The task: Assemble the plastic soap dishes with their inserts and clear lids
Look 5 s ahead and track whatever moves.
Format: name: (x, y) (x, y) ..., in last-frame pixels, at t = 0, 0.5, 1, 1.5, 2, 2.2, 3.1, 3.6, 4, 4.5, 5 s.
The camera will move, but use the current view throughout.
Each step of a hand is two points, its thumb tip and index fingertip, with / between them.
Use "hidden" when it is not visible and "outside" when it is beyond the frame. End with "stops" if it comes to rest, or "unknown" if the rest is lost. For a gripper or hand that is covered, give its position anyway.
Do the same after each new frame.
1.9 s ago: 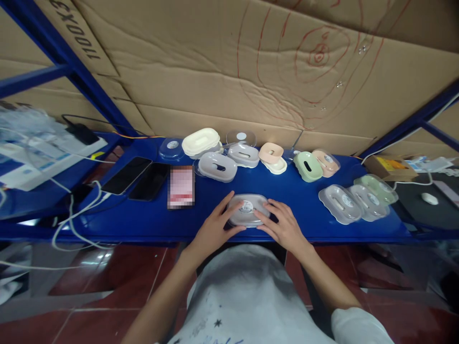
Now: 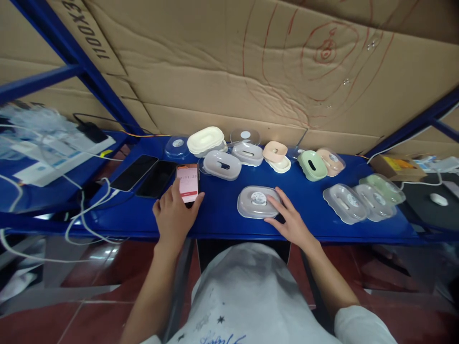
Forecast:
grey soap dish with cream base: (258, 204) (290, 188) (319, 174) (346, 161) stops
clear lid with sticker: (259, 199) (291, 184) (320, 171) (346, 158) stops
smartphone with lit screen: (187, 183) (196, 199) (206, 201) (201, 200) (233, 176) (217, 178) stops
grey slotted insert: (222, 165) (222, 165) (222, 165) (242, 173) (276, 179) (277, 177) (283, 175) (281, 175) (274, 174) stops
clear lid with sticker: hidden (218, 173) (218, 173) (228, 178) (262, 183) (266, 177) (265, 196) (263, 192) (269, 204) stops
cream soap dish base: hidden hidden hidden hidden hidden hidden hidden hidden (244, 156) (244, 156) (247, 173)
left hand: (199, 193)/(177, 180) (204, 212)/(186, 196) (210, 212)/(196, 198) (205, 212)/(190, 197) (254, 206)/(251, 180) (265, 211)/(267, 189) (255, 194)/(260, 187) (257, 216)/(262, 202) (263, 229)/(270, 209) (255, 195)/(251, 175) (247, 192)/(251, 185)

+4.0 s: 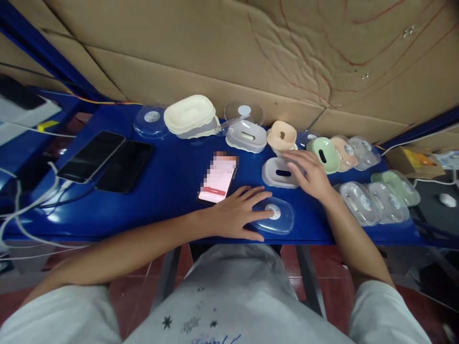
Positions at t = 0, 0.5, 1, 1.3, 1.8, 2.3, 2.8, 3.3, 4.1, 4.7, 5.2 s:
grey slotted insert: (283, 173) (282, 174) (282, 174) (293, 174) (261, 174) (275, 172) (255, 172) (266, 174) (260, 179) stops
clear lid with sticker: (273, 214) (271, 214) (271, 214) (271, 214) (274, 227) (270, 223) (271, 227) (255, 169) (239, 151) stops
cream soap dish base: (245, 147) (245, 147) (246, 169) (251, 176) (240, 174) (240, 174) (240, 174) (259, 183) (260, 189) (261, 193) (261, 194)
left hand: (261, 232)/(271, 210) (254, 192)/(250, 166) (244, 187)/(249, 178) (243, 190)/(250, 188) (259, 244)/(273, 229) (256, 237)/(268, 225) (261, 244)/(266, 232) (248, 202)/(247, 174) (242, 168)/(236, 153) (250, 198)/(257, 191) (248, 193)/(260, 190)
right hand: (289, 167)/(278, 158) (253, 148)/(253, 141) (267, 146)/(262, 147) (289, 193)/(279, 177) (255, 193)/(247, 177) (273, 186)/(264, 176) (253, 189)/(242, 177) (267, 186)/(259, 171) (260, 197)/(249, 184) (270, 203)/(263, 180) (272, 197)/(262, 182)

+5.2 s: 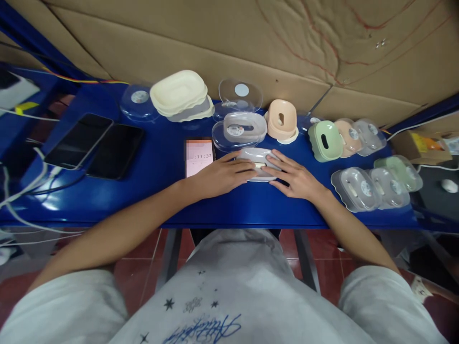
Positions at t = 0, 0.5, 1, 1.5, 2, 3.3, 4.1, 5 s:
grey slotted insert: (257, 164) (252, 165) (255, 165) (254, 167) (254, 165) (372, 130) stops
clear lid with sticker: (235, 134) (233, 133) (253, 158) (253, 161) (254, 159) (375, 123) stops
grey slotted insert: (245, 127) (245, 127) (245, 127) (245, 127) (245, 127) (245, 127) (253, 164) (239, 145)
peach slotted insert: (282, 118) (282, 118) (282, 118) (282, 118) (282, 118) (282, 118) (282, 118) (295, 125)
green slotted insert: (326, 140) (326, 140) (326, 140) (326, 140) (326, 140) (294, 153) (292, 154) (294, 177)
left hand: (245, 179)/(258, 176) (233, 153)/(242, 136) (246, 177)/(252, 165) (247, 183)/(245, 171) (248, 181)/(247, 169) (239, 164)/(247, 146) (246, 174)/(252, 167) (243, 164)/(249, 155)
right hand: (271, 183)/(261, 167) (266, 181)/(265, 149) (264, 184)/(259, 156) (264, 185)/(257, 159) (264, 183)/(258, 155) (289, 167)/(289, 156) (289, 170)/(285, 162) (305, 134)/(301, 135)

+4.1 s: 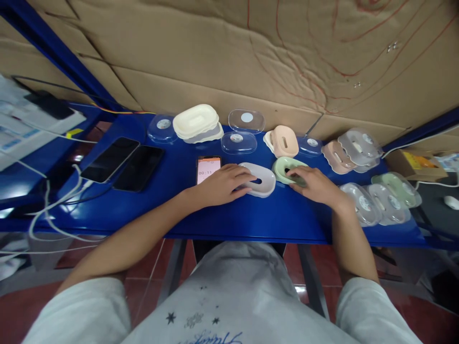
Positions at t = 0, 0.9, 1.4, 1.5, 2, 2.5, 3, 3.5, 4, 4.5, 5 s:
grey slotted insert: (256, 180) (244, 163) (244, 165) (244, 164) (240, 148) (226, 151) stops
peach slotted insert: (285, 141) (293, 146) (294, 145) (295, 148) (289, 158) (287, 159) (257, 178) (258, 178) (257, 179) (246, 178) (255, 178)
cream soap dish base: (271, 141) (271, 141) (274, 143) (275, 142) (249, 179) (259, 183) (254, 195) (256, 194) (255, 195) (241, 192) hidden
green slotted insert: (290, 171) (298, 207) stops
clear lid with sticker: (246, 120) (246, 120) (246, 120) (246, 120) (246, 120) (246, 120) (246, 120) (246, 120) (245, 133) (269, 137) (259, 173)
left hand: (250, 189)/(255, 182) (248, 180)/(253, 172) (239, 175)/(247, 173) (237, 172)/(246, 172) (238, 161)/(243, 156) (249, 197)/(254, 193) (247, 196)/(258, 173) (247, 192)/(255, 182) (247, 191)/(250, 187) (243, 173)/(241, 166) (241, 188)/(243, 167)
right hand: (290, 185)/(285, 178) (302, 153)/(299, 154) (275, 153)/(274, 151) (269, 152)/(269, 147) (263, 184)/(259, 181) (290, 166)/(285, 164) (263, 192)/(253, 188) (263, 193)/(254, 190) (254, 147)/(252, 127) (278, 151)/(275, 132) (266, 190)/(255, 171)

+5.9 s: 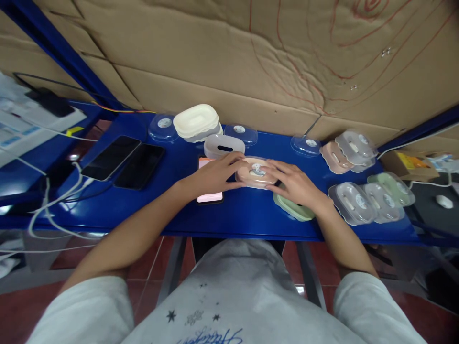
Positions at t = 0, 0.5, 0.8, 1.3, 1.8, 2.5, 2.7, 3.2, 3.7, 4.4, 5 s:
grey slotted insert: (224, 147) (227, 149) (249, 164) (252, 167) (245, 155) stops
peach slotted insert: (257, 174) (280, 143) stops
green slotted insert: (294, 205) (294, 205) (294, 205) (297, 191) (296, 172) (278, 185) (269, 187) (267, 187) (266, 185) (264, 185) (255, 183)
clear lid with sticker: (257, 168) (282, 138) stops
clear lid with sticker: (307, 145) (307, 145) (307, 145) (307, 145) (307, 145) (307, 145) (307, 145) (307, 145) (310, 147) (270, 180) (256, 178)
cream soap dish base: (196, 119) (196, 119) (196, 119) (196, 119) (207, 116) (266, 198) (264, 201) (264, 201) (263, 199) (263, 199) hidden
left hand: (243, 184)/(248, 168) (234, 167)/(240, 160) (246, 184)/(257, 180) (241, 168)/(244, 162) (208, 129)/(205, 123) (255, 207)/(256, 196) (253, 205)/(267, 188) (251, 199)/(255, 192) (249, 194)/(250, 190) (249, 194)/(255, 185) (248, 194)/(259, 172)
right hand: (267, 185)/(259, 168) (297, 162)/(295, 163) (297, 161)/(291, 160) (292, 187)/(281, 173) (287, 178)/(281, 161) (274, 192)/(266, 183) (269, 205)/(263, 189) (264, 208)/(255, 197) (297, 158)/(288, 150) (279, 188)/(275, 167) (259, 195)/(245, 183)

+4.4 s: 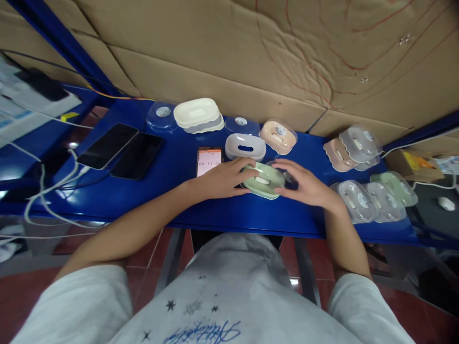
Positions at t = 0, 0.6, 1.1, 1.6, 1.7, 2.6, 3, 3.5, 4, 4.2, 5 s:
grey slotted insert: (245, 147) (245, 147) (245, 147) (246, 149) (253, 158) (271, 149) (253, 167) (250, 171) (251, 176) (252, 172) (249, 162)
green slotted insert: (263, 180) (254, 177) (257, 178) (307, 156) (314, 155) stops
clear lid with sticker: (242, 125) (242, 125) (242, 125) (242, 125) (242, 125) (242, 125) (242, 125) (241, 125) (266, 153) (270, 149) (250, 155)
clear lid with sticker: (270, 174) (255, 172) (258, 173) (310, 151) (318, 150) stops
cream soap dish base: (196, 112) (196, 112) (196, 112) (196, 112) (196, 112) (258, 169) (252, 180) (249, 186) (251, 190) (251, 186) (248, 175)
left hand: (248, 188)/(255, 179) (247, 189)/(259, 166) (249, 189)/(259, 167) (242, 171)/(246, 159) (246, 174)/(250, 166) (245, 179)/(247, 174) (241, 181)/(245, 174) (242, 185)/(244, 180) (241, 187)/(244, 183) (241, 184)/(245, 179) (241, 172)/(245, 154)
right hand: (279, 183)/(275, 161) (258, 189)/(244, 177) (257, 194)/(246, 179) (296, 169)/(287, 156) (279, 172)/(272, 157) (275, 163)/(271, 156) (259, 185)/(250, 176) (251, 143)/(245, 133) (273, 169)/(270, 160) (275, 164)/(275, 154) (262, 177)/(251, 162)

